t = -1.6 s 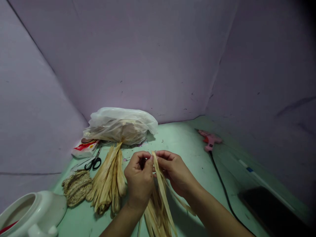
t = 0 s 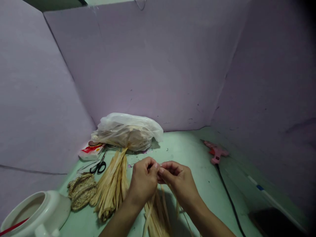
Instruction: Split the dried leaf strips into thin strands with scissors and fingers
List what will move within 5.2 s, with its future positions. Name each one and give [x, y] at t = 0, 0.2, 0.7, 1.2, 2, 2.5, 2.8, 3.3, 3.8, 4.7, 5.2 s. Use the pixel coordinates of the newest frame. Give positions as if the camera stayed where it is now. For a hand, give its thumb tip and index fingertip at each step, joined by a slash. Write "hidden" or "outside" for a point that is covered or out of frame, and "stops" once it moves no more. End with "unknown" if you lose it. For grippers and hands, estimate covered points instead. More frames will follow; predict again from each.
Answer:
small bunch of dried leaf strips: [178, 205] [179, 204] [181, 209] [153, 181] [178, 205] [159, 173] [193, 222] [162, 166] [204, 198] [183, 200] [183, 200]
left hand: [158, 164]/[158, 172] [158, 166]/[159, 174] [158, 169]/[158, 174] [153, 176]/[152, 177] [150, 166]/[156, 169] [137, 152]/[137, 148] [136, 155]/[137, 154] [158, 165]/[157, 166] [160, 169]/[157, 172] [162, 166]/[162, 164] [158, 167]/[159, 174]
right hand: [158, 168]/[159, 170] [159, 167]/[159, 172] [155, 173]/[158, 182] [155, 183]/[155, 187] [155, 180]/[159, 185] [158, 173]/[157, 177] [163, 171]/[161, 173] [165, 171]/[162, 172] [165, 171]/[161, 170] [163, 166]/[165, 171] [160, 170]/[160, 177]

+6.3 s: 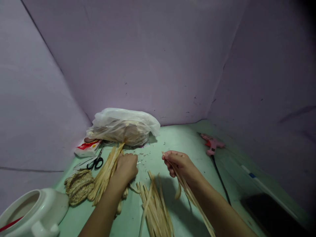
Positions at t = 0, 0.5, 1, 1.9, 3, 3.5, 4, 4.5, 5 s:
small bunch of dried leaf strips: [185, 186] [185, 191] [165, 177] [160, 178] [167, 179] [163, 180] [162, 181] [160, 179] [151, 183]
right hand: [166, 155]/[165, 159] [160, 158]/[160, 161] [163, 155]/[165, 155] [160, 156]/[163, 162] [161, 158]/[164, 160] [157, 162]/[161, 165] [159, 158]/[162, 164] [158, 164]/[159, 168] [159, 170]/[158, 170]

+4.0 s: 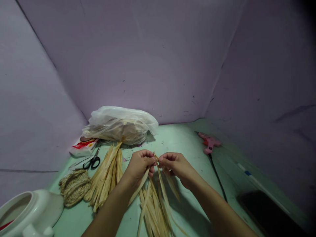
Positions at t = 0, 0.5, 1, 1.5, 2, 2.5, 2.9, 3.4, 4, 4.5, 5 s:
small bunch of dried leaf strips: [161, 180] [159, 178] [150, 182] [159, 182] [173, 182] [170, 178] [167, 178] [167, 180] [168, 181] [165, 185] [169, 183]
left hand: [158, 159]/[154, 158] [157, 160]/[154, 158] [158, 164]/[156, 161] [158, 165]/[158, 163] [156, 165]/[156, 162] [156, 164]/[156, 163] [158, 170]/[158, 167] [158, 168]/[156, 164] [158, 165]/[158, 167] [156, 163]/[158, 168] [154, 159]/[156, 161]
right hand: [158, 157]/[160, 163] [157, 163]/[157, 168] [157, 169]/[156, 169] [155, 159]/[156, 161] [153, 162]/[152, 161] [154, 164]/[155, 162] [156, 165]/[159, 161] [154, 166]/[157, 162] [155, 164]/[158, 163] [155, 158]/[156, 159] [154, 162]/[154, 165]

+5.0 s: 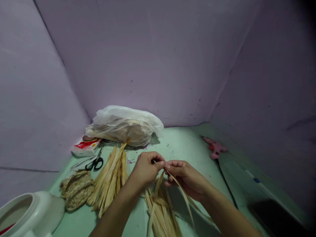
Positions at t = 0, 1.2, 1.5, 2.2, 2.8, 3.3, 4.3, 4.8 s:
small bunch of dried leaf strips: [180, 188] [184, 197] [190, 203] [192, 195] [189, 194] [193, 197] [187, 202] [188, 200]
white tape roll: [82, 165] [137, 168] [154, 169] [160, 160] [160, 160] [158, 160] [162, 164] [159, 161]
left hand: [162, 163]/[164, 164] [90, 156]/[90, 160] [161, 161]/[163, 174] [162, 163]/[168, 164] [161, 161]/[166, 162] [160, 163]/[163, 146] [167, 164]/[168, 152] [149, 159]/[151, 149]
right hand: [165, 165]/[163, 169] [167, 159]/[167, 166] [170, 170]/[169, 179] [174, 157]/[169, 159] [172, 158]/[168, 161] [176, 153]/[173, 156] [173, 161]/[173, 169] [168, 160]/[172, 169]

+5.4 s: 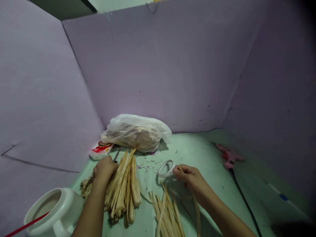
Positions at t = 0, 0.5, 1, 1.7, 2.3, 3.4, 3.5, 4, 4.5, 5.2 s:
small bunch of dried leaf strips: [195, 201] [193, 198] [192, 200] [192, 215] [195, 201] [192, 204] [189, 205] [188, 204] [191, 206] [182, 216]
black-handled scissors: [114, 161] [157, 162] [187, 180] [184, 181] [121, 161] [117, 168] stops
white tape roll: [166, 169] [170, 170] [180, 163] [179, 165] [181, 165] [119, 149] [107, 149] [95, 160] stops
small piece of white tape: hidden hidden hidden hidden [186, 157] [176, 167] [173, 169] [167, 173] [165, 177] [172, 169]
left hand: [115, 164]/[115, 162] [157, 155]/[160, 156] [190, 180]/[192, 179] [193, 187]/[188, 175] [119, 167]/[121, 166] [121, 154]/[121, 156] [105, 156]/[105, 155] [156, 160]/[159, 163] [159, 171]/[161, 177] [167, 173]/[171, 172]
right hand: [173, 169]/[182, 178] [180, 161]/[179, 164] [189, 155]/[187, 158] [186, 158]/[186, 162] [188, 156]/[187, 159] [178, 162]/[179, 170] [175, 165]/[177, 171] [170, 169]/[170, 177] [168, 173]/[170, 180] [163, 190]/[160, 182]

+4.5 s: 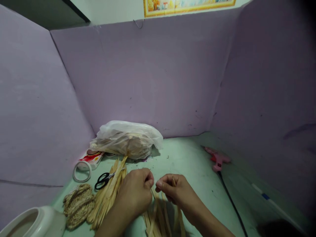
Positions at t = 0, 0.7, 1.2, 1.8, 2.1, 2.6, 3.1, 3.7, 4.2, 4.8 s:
small bunch of dried leaf strips: [179, 216] [170, 227] [173, 216] [181, 210] [183, 212] [181, 213] [177, 212] [177, 218] [180, 212] [178, 208]
small piece of white tape: [154, 186] [161, 177] [160, 171] [162, 170] [163, 172] [162, 172] [164, 171] [160, 172] [162, 177] [160, 177]
left hand: [148, 180]/[150, 186] [156, 182]/[160, 180] [158, 177]/[157, 176] [161, 171]/[160, 178] [161, 173]/[160, 180] [161, 171]/[160, 179] [164, 172]/[161, 172] [161, 172]/[160, 182] [161, 177]/[163, 183] [157, 176]/[160, 181]
right hand: [156, 181]/[158, 189] [151, 200]/[149, 192] [159, 181]/[161, 181] [164, 172]/[164, 172] [162, 175]/[162, 176] [162, 174]/[163, 175] [165, 172]/[166, 175] [169, 181]/[162, 179] [162, 179]/[165, 180] [162, 179]/[163, 176]

